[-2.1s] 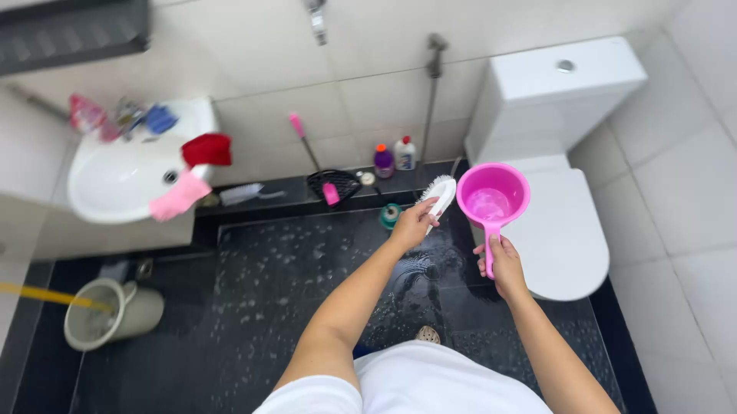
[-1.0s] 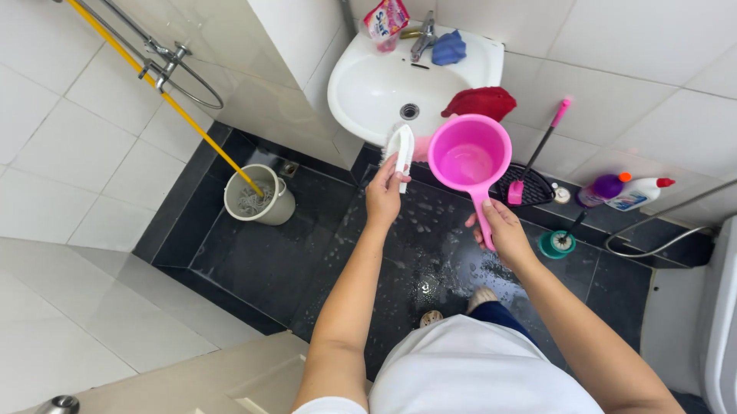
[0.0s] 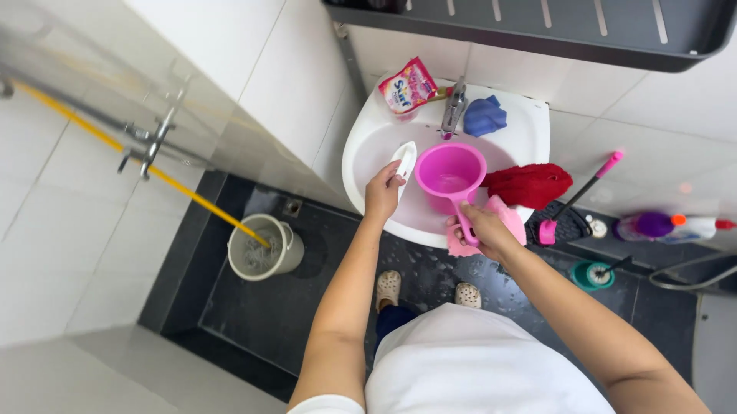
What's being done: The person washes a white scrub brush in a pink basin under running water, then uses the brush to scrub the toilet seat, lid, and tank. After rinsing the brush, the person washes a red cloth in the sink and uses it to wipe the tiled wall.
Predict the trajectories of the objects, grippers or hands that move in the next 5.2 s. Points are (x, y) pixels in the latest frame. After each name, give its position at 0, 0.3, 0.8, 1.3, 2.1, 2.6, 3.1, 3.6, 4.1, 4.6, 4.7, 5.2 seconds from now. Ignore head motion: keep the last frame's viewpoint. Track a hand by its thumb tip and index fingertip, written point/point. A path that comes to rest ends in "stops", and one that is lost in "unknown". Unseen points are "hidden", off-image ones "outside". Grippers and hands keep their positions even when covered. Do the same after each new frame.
pink plastic water dipper: (451, 176) (460, 141) (451, 117) (454, 128) (440, 122) (438, 122) (441, 128) (443, 134) (445, 132) (442, 136) (441, 135) (426, 146)
white scrub brush: (403, 164) (410, 147) (418, 124) (413, 138) (401, 130) (400, 131) (406, 134) (411, 139) (410, 137) (399, 145) (397, 147) (386, 156)
chrome faucet lever: (458, 93) (458, 93) (458, 93) (458, 47) (441, 26) (438, 7) outside stops
left hand: (398, 177)/(400, 162) (406, 148)/(409, 138) (429, 131)/(425, 126) (436, 147)/(430, 122) (419, 138)/(410, 117) (420, 138)/(410, 117) (423, 142)/(417, 120) (423, 144)/(420, 125) (422, 142)/(422, 121) (423, 140)/(424, 121) (423, 136)/(425, 123) (429, 135)/(435, 131)
right hand: (466, 203)/(453, 215) (463, 176)/(451, 183) (428, 156)/(421, 167) (466, 78)/(456, 67) (470, 74)/(455, 55) (485, 82)/(471, 59) (472, 154)/(477, 140) (465, 167)/(482, 143) (466, 166)/(485, 144) (468, 171)/(485, 152) (468, 168)/(480, 152) (435, 148)/(435, 143)

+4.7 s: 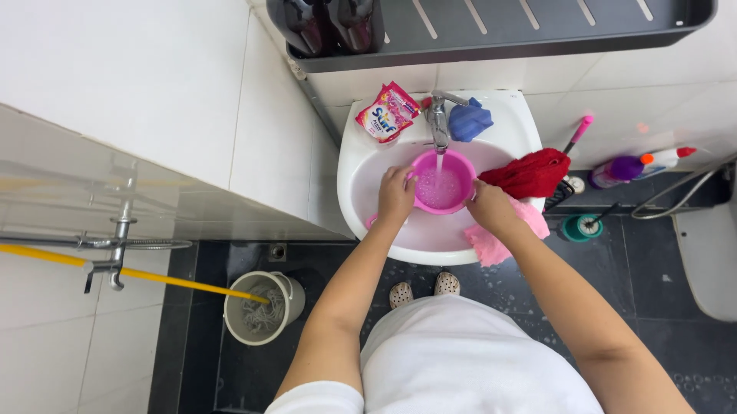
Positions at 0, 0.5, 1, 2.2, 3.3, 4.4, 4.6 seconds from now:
pink plastic water dipper: (441, 182) (428, 196) (428, 196) (422, 203) (453, 232) stops
white scrub brush: (387, 191) (378, 202) hidden (385, 204) hidden (432, 200) (438, 197)
chrome faucet lever: (451, 99) (451, 99) (451, 99) (451, 99) (451, 99) (463, 115) (455, 105)
left hand: (416, 179)/(414, 165) (414, 169)/(418, 162) (394, 176)/(399, 161) (398, 203)/(397, 197) (440, 203)/(434, 197) (426, 200)/(429, 188) (434, 197)/(437, 185)
right hand: (468, 199)/(474, 179) (427, 184)/(424, 177) (426, 193)/(413, 164) (410, 232)/(410, 216) (467, 216)/(459, 209) (467, 144)/(472, 119) (476, 158)/(479, 142)

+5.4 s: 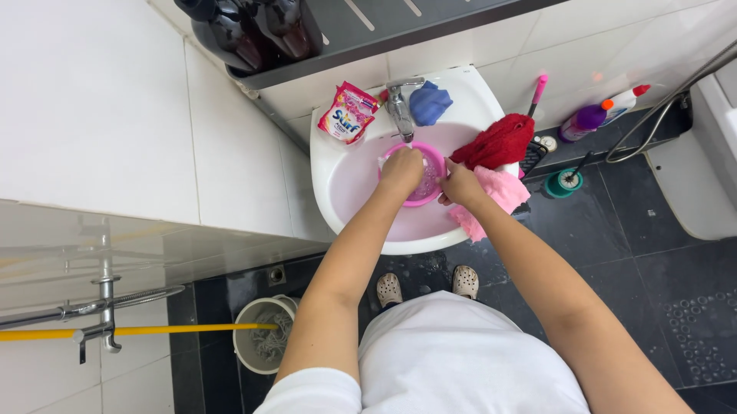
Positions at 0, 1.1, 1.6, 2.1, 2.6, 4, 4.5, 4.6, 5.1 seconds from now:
pink plastic water dipper: (415, 174) (412, 179) (399, 188) (389, 187) (386, 190) (384, 164) (388, 176) stops
white scrub brush: (388, 166) hidden (391, 168) (395, 170) (410, 184) hidden (401, 183) (392, 173) (396, 177)
chrome faucet lever: (405, 83) (405, 83) (405, 83) (405, 83) (405, 83) (405, 83) (405, 83) (405, 83) (389, 82)
left hand: (415, 168)/(415, 165) (414, 165)/(412, 164) (415, 177)/(414, 177) (413, 187)/(414, 186) (403, 184)/(412, 179) (396, 178)/(398, 177) stops
right hand: (439, 180)/(437, 162) (438, 179)/(437, 166) (437, 181)/(435, 160) (436, 179)/(439, 158) (434, 182)/(434, 162) (424, 166)/(421, 155) (430, 157)/(428, 150) (428, 139)/(427, 133) (406, 86)/(401, 70)

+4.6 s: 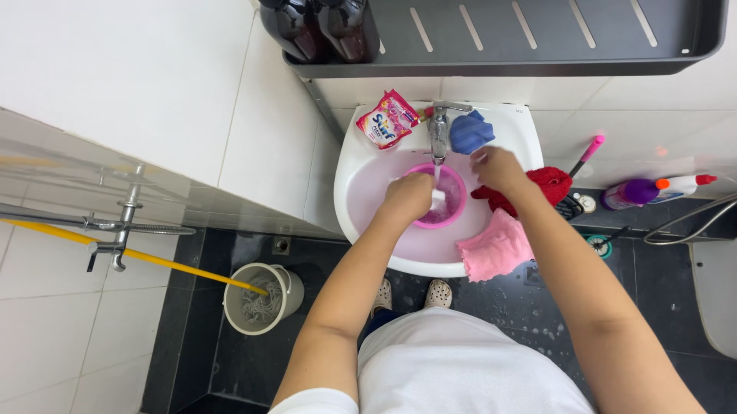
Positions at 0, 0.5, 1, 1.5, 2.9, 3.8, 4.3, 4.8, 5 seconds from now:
pink plastic water dipper: (433, 197) (433, 197) (433, 197) (433, 197) (419, 226) outside outside outside outside
white scrub brush: (431, 195) (435, 201) (415, 185) (416, 198) (386, 203) (494, 297) outside outside outside
chrome faucet lever: (453, 107) (448, 103) (447, 105) (443, 127) (435, 115) (435, 115) (435, 115) hidden hidden
left hand: (427, 198)/(428, 196) (430, 200)/(432, 198) (435, 196)/(436, 196) (411, 203)/(405, 197) (381, 214)/(378, 201) (480, 309)/(475, 288) outside outside outside
right hand: (473, 169)/(473, 162) (467, 113)/(466, 96) (465, 117)/(462, 98) (449, 151)/(443, 137) (410, 261)/(413, 268) outside/(566, 413) outside outside outside

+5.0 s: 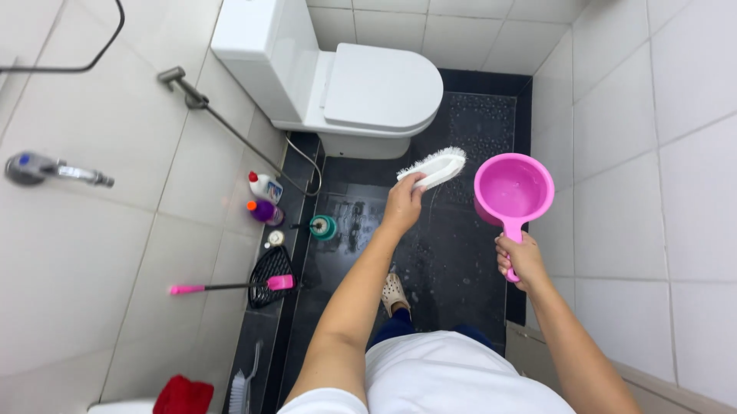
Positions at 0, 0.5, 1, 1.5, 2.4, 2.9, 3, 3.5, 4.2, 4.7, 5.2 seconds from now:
pink plastic water dipper: (514, 193) (480, 76) (428, 42) (400, 55) (394, 64) (394, 53) (395, 55) (405, 50) (456, 55) (475, 68) (466, 70)
white scrub brush: (433, 170) (403, 86) (384, 87) (368, 95) (363, 96) (367, 82) (368, 83) (388, 82) (406, 66) (435, 79) (423, 101)
left hand: (423, 185)/(424, 173) (399, 94)/(394, 92) (383, 88)/(384, 91) (368, 96)/(371, 98) (363, 100)/(363, 101) (366, 86)/(366, 85) (368, 86)/(368, 86) (388, 86)/(387, 86) (405, 70)/(404, 69) (434, 80)/(434, 78) (420, 107)/(419, 105)
right hand: (497, 239)/(503, 239) (479, 117)/(480, 130) (434, 87)/(438, 92) (403, 94)/(407, 95) (398, 92)/(397, 100) (396, 84)/(399, 95) (397, 87)/(402, 98) (407, 82)/(411, 92) (454, 86)/(453, 95) (472, 100)/(471, 109) (466, 102)/(465, 112)

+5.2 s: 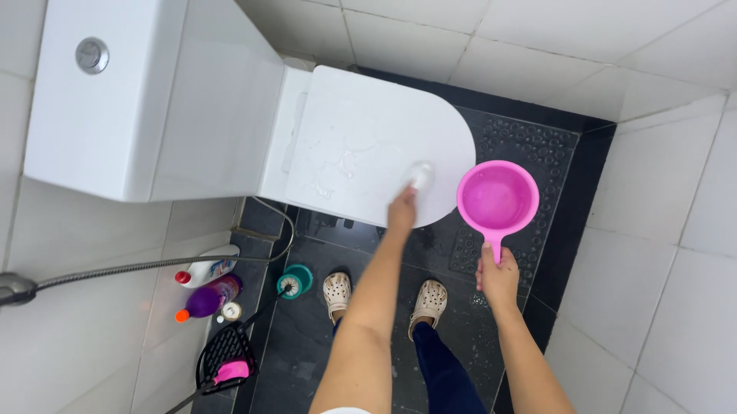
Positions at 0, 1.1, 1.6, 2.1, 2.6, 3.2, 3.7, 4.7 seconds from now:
pink plastic water dipper: (497, 201) (314, 157) (329, 156) (422, 177) (490, 176) (471, 144) (414, 114) (500, 181)
white scrub brush: (418, 179) (297, 154) (266, 150) (333, 142) (405, 135) (357, 112) (332, 92) (408, 150)
left hand: (412, 191)/(411, 182) (297, 165)/(299, 159) (260, 156)/(262, 149) (331, 155)/(331, 145) (399, 146)/(400, 144) (352, 123)/(350, 116) (337, 103)/(334, 98) (405, 162)/(402, 154)
right hand: (486, 243)/(483, 256) (312, 204)/(327, 209) (321, 197)/(327, 210) (410, 212)/(402, 224) (475, 215)/(472, 228) (462, 186)/(462, 198) (411, 159)/(420, 166) (491, 220)/(489, 231)

